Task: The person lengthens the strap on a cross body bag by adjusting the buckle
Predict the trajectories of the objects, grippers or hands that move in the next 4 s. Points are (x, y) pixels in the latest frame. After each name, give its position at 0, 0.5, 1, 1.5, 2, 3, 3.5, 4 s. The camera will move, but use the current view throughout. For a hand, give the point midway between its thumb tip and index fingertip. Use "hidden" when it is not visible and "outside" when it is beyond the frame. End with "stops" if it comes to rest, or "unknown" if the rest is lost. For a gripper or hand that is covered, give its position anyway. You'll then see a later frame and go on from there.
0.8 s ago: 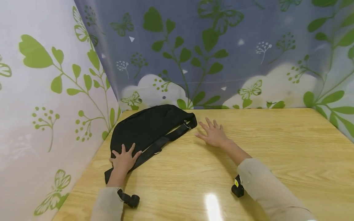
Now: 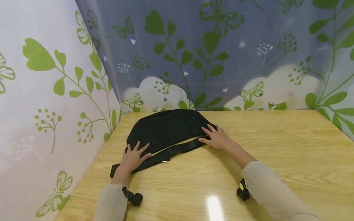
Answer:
black cross body bag: (166, 131) (187, 129) (203, 129) (202, 129) (207, 128) (219, 128) stops
left hand: (151, 147) (167, 142) (179, 140) (171, 138) (175, 137) (186, 139) (226, 149) (244, 150)
right hand: (200, 132) (218, 135) (230, 139) (236, 134) (245, 135) (257, 139) (249, 147) (248, 149)

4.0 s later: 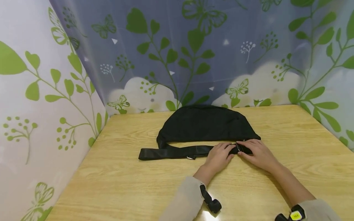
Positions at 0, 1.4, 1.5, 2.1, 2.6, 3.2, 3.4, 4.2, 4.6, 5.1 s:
left hand: (232, 147) (229, 144) stops

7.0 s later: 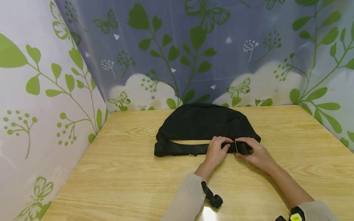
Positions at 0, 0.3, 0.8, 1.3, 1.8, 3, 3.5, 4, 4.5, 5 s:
left hand: (229, 141) (230, 141) (231, 146) stops
right hand: (234, 147) (234, 147) (235, 145) (237, 143) (237, 144) (238, 144) (244, 143) (238, 146) (245, 144) (239, 145)

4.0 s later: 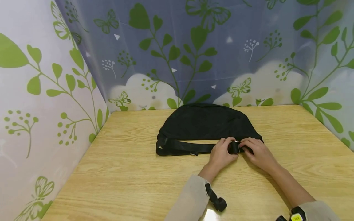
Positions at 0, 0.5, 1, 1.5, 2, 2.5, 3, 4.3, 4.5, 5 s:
left hand: (233, 145) (233, 145) (233, 145) (234, 145) (234, 144) (231, 144) (229, 142) stops
right hand: (239, 146) (245, 143) (240, 145) (243, 144) (245, 143) (234, 142) stops

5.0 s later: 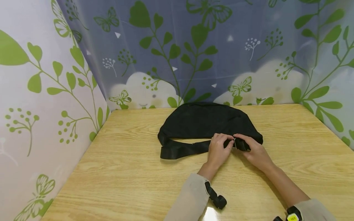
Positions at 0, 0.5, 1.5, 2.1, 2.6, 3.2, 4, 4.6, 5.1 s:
right hand: (235, 141) (235, 141) (234, 142) (236, 140) (235, 139) (237, 141) (247, 140) (238, 141) (241, 140)

